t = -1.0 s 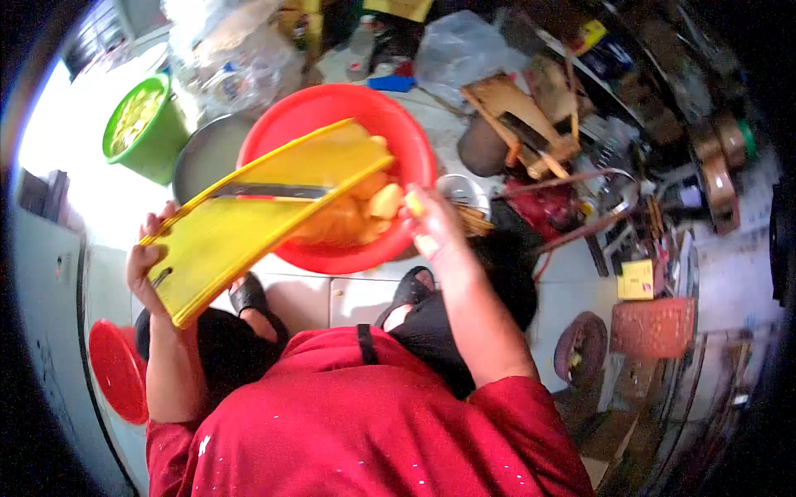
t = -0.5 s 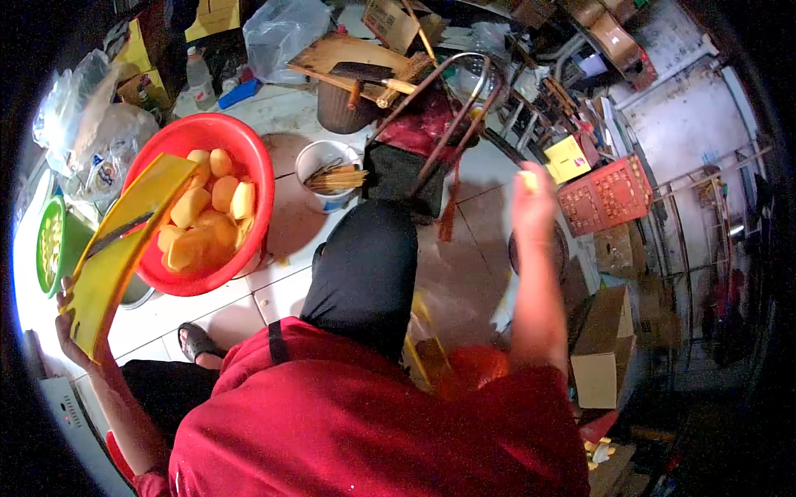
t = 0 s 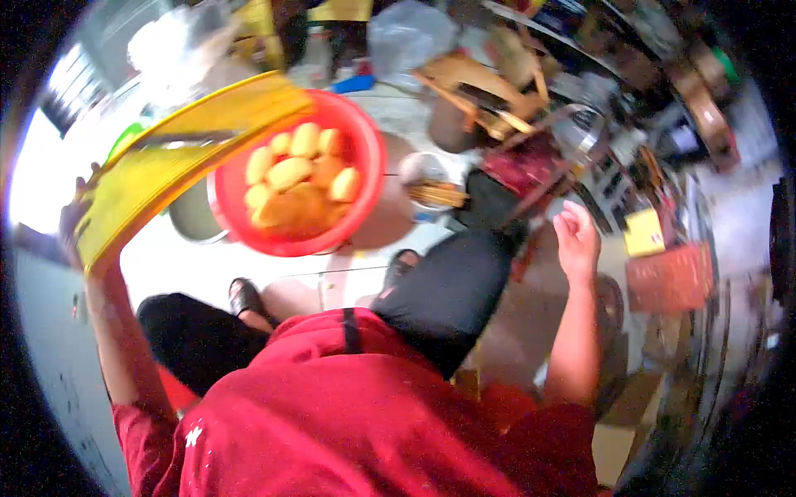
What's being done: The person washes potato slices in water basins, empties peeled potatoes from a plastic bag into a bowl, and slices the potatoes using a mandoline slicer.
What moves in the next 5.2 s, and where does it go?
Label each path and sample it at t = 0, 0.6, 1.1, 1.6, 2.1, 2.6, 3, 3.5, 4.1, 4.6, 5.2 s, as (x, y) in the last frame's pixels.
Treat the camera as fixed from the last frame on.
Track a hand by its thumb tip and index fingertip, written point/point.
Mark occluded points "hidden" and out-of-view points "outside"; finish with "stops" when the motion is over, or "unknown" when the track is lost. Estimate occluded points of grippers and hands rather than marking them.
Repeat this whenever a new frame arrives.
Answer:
yellow mandoline slicer: (180, 159) (181, 173) (183, 168) (163, 178) (159, 185) (157, 185) (153, 190) (139, 206) (169, 217) (206, 204) (191, 206)
large peeled potato: (257, 196) (257, 196) (257, 196) (257, 196) (257, 196) (257, 196) (264, 205) (281, 200) (305, 194) (305, 198) (288, 188)
left hand: (76, 201)/(87, 167) (124, 179)/(127, 167) (133, 172)/(136, 164) (123, 182)/(126, 173) (120, 191)/(122, 178) (119, 191)/(121, 178) (113, 192)/(118, 180) (99, 207)/(108, 196) (131, 207)/(137, 200) (164, 213)/(163, 206) (161, 210)/(162, 205)
right hand: (554, 218)/(564, 205) (304, 235)/(304, 222) (282, 214)/(282, 194) (263, 228)/(264, 212) (275, 232)/(271, 217) (293, 237)/(279, 223) (262, 221)/(264, 199) (271, 213)/(269, 188) (294, 211)/(302, 170) (306, 202)/(299, 175) (285, 173)/(280, 173)

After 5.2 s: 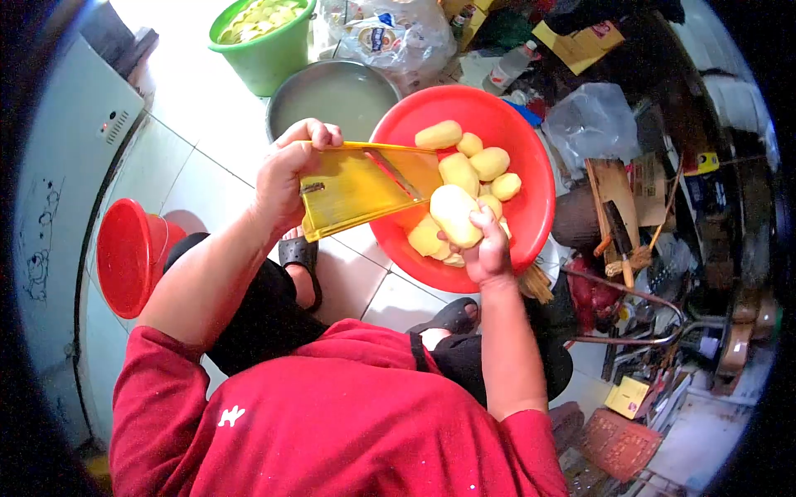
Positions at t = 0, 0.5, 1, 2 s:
yellow mandoline slicer: (367, 184) (346, 173) (338, 173) (337, 176)
large peeled potato: (455, 215) (447, 184) (414, 181) (427, 172)
left hand: (315, 153)/(321, 145) (323, 137)/(331, 129) (324, 137)/(331, 129) (326, 147)/(330, 142)
right hand: (476, 212)/(460, 196) (453, 186)/(455, 178) (422, 184)/(434, 164) (425, 174)/(437, 160)

